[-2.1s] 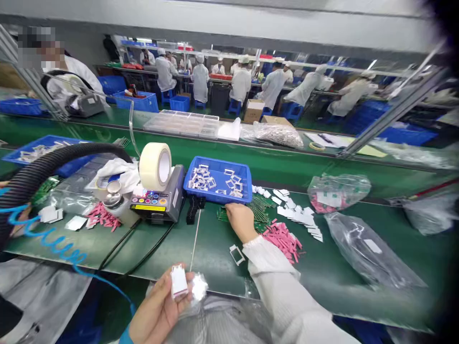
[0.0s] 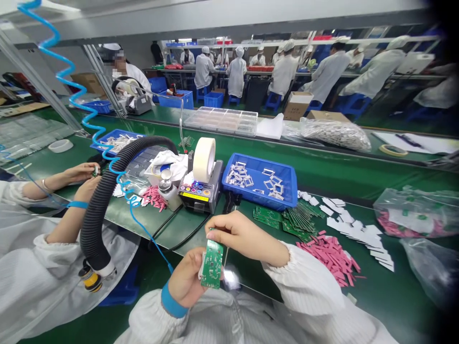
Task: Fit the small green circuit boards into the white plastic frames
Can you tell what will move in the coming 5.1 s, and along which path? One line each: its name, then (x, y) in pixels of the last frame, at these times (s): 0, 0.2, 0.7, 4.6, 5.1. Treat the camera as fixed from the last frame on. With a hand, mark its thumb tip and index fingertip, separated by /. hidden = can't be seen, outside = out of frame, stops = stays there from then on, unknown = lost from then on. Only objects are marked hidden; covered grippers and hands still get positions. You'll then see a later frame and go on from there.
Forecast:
left hand: (200, 252)/(215, 261) (200, 253)/(214, 262) (203, 264)/(217, 259) (101, 160)/(109, 152) unknown
right hand: (207, 233)/(210, 242) (207, 236)/(209, 244) (203, 243)/(206, 246) (246, 144)/(248, 143) unknown

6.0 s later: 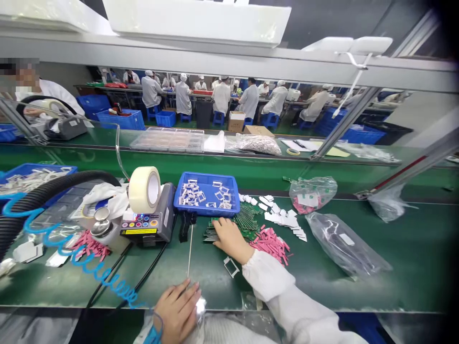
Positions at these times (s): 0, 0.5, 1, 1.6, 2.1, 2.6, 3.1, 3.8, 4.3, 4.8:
stack of green circuit boards: (213, 232) (214, 242) stops
white plastic frame: (231, 267) (231, 267) (231, 267) (176, 309) (154, 324) outside outside outside outside outside
dark LCD glass: hidden hidden hidden hidden hidden outside outside (194, 335) outside (196, 331)
left hand: (194, 303)/(204, 293) (196, 308)/(201, 292) (198, 336)/(201, 290) (168, 309)/(179, 292) (147, 322)/(158, 307) outside outside/(68, 341) outside outside outside
right hand: (217, 240)/(213, 225) (224, 233)/(228, 232) (231, 272)/(235, 270) (178, 335)/(179, 309) (184, 234)/(182, 234) outside outside (200, 335)/(185, 327) (201, 325)/(203, 335) (199, 323)/(203, 331)

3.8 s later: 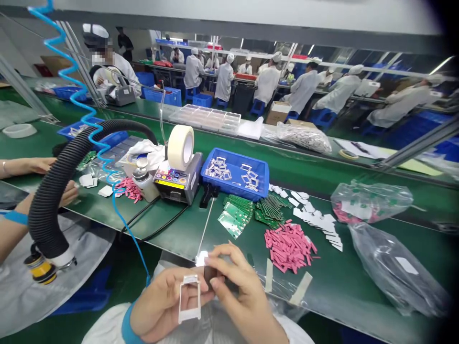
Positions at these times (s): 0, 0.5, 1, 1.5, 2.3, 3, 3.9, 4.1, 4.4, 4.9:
white plastic frame: (189, 298) (191, 319) (191, 313) (167, 266) (174, 278) (177, 315) (167, 269) (175, 278) (183, 275) (194, 257)
dark LCD glass: (210, 274) (208, 283) (211, 273) (184, 252) (186, 261) (196, 279) (185, 251) (192, 254) (198, 257) (208, 258)
left hand: (183, 287)/(204, 289) (185, 314)/(209, 304) (180, 315)/(200, 301) (164, 254)/(178, 256) (170, 267)/(185, 267) (169, 303)/(194, 301) (157, 251)/(177, 254) (168, 262)/(188, 264) (178, 262)/(196, 265) (185, 248)/(203, 239)
right hand: (215, 277)/(203, 265) (217, 270)/(218, 278) (214, 268)/(217, 276) (210, 259)/(210, 269) (189, 271)/(182, 259) (206, 266)/(205, 272) (211, 248)/(211, 255) (198, 268)/(199, 246) (190, 261)/(186, 251) (215, 261)/(219, 247)

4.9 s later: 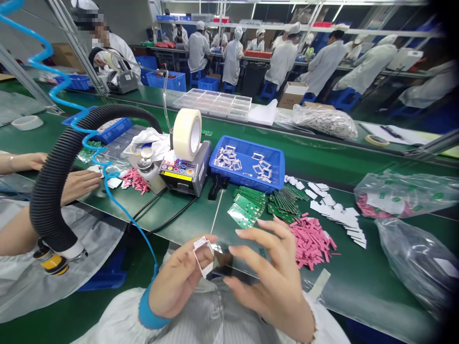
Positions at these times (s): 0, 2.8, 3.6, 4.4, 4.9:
white plastic frame: (205, 257) (201, 279) (199, 270) (209, 273) (210, 248)
dark LCD glass: (222, 262) (201, 282) (199, 270) (209, 273) hidden
white backlight plate: hidden (217, 257) (207, 250) (221, 250) (214, 247)
left hand: (195, 248)/(215, 238) (197, 280)/(221, 274) (189, 263)/(206, 258) (197, 264)/(220, 259) (206, 250)/(217, 238)
right hand: (230, 267)/(233, 250) (220, 248)/(214, 244) (218, 252)/(213, 256) (231, 245)/(224, 249) (222, 258)/(213, 254)

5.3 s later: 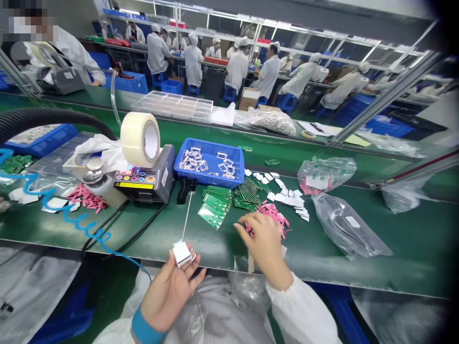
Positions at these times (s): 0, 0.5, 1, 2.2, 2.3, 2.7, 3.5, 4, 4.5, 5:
white plastic frame: (183, 256) (181, 259) (181, 263) (167, 266) (165, 269) (137, 284) (47, 299) (158, 259) (166, 260) (169, 265)
dark LCD glass: hidden hidden hidden hidden hidden hidden (47, 299) (158, 260) (167, 260) hidden
white backlight plate: (181, 252) (180, 257) (181, 261) (167, 266) (165, 268) hidden hidden hidden hidden hidden
pink rubber connector strips: hidden (257, 235) (229, 234) (177, 269) (175, 272) hidden hidden hidden hidden hidden
left hand: (175, 248)/(188, 244) (173, 250)/(186, 247) (171, 253)/(186, 251) (159, 271)/(166, 246) (157, 279)/(174, 261) (131, 301)/(140, 279) (44, 308)/(46, 287) (154, 260)/(163, 247) (162, 264)/(166, 244) (164, 255)/(165, 245)
right hand: (233, 227)/(235, 225) (253, 235)/(257, 237) (235, 236)/(233, 239) (173, 274)/(173, 264) (174, 275)/(173, 265) (137, 282)/(138, 271) (139, 201)/(144, 209) (162, 277)/(161, 290) (178, 248)/(177, 258) (158, 275)/(152, 245)

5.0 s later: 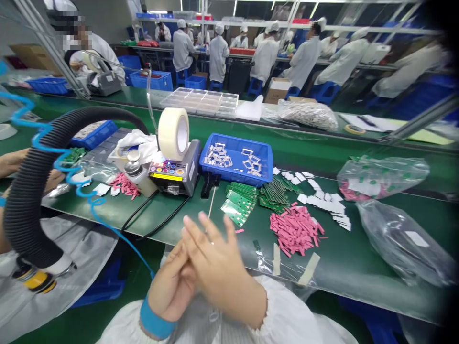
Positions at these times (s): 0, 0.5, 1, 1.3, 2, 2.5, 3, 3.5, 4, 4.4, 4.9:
white plastic frame: (201, 254) (204, 259) (198, 253) (201, 256) (193, 266) (197, 254) hidden hidden hidden hidden hidden
white backlight plate: hidden (209, 253) (198, 252) (200, 255) hidden hidden hidden hidden hidden hidden hidden
small green circuit board: hidden hidden (228, 206) (225, 217) (192, 250) (196, 232) (214, 198) (219, 186) hidden hidden hidden
white plastic frame: hidden hidden hidden hidden hidden hidden hidden hidden hidden (258, 156) (224, 174)
left hand: (195, 243)/(195, 234) (196, 256)/(205, 241) (191, 248)/(200, 238) (192, 251)/(202, 237) (190, 256)/(194, 239) (192, 242)/(199, 223) (213, 205)/(217, 191) (221, 195)/(218, 177) (190, 210)/(191, 205) (200, 213)/(202, 209) (202, 216)/(211, 213)
right hand: (190, 260)/(185, 232) (210, 261)/(199, 264) (228, 208)/(233, 208) (229, 212)/(226, 203) (210, 267)/(201, 265) (223, 256)/(207, 250) (234, 231)/(233, 208) (235, 192)/(235, 189) (277, 149)/(279, 146) (261, 151)/(263, 147) (234, 173)/(232, 176)

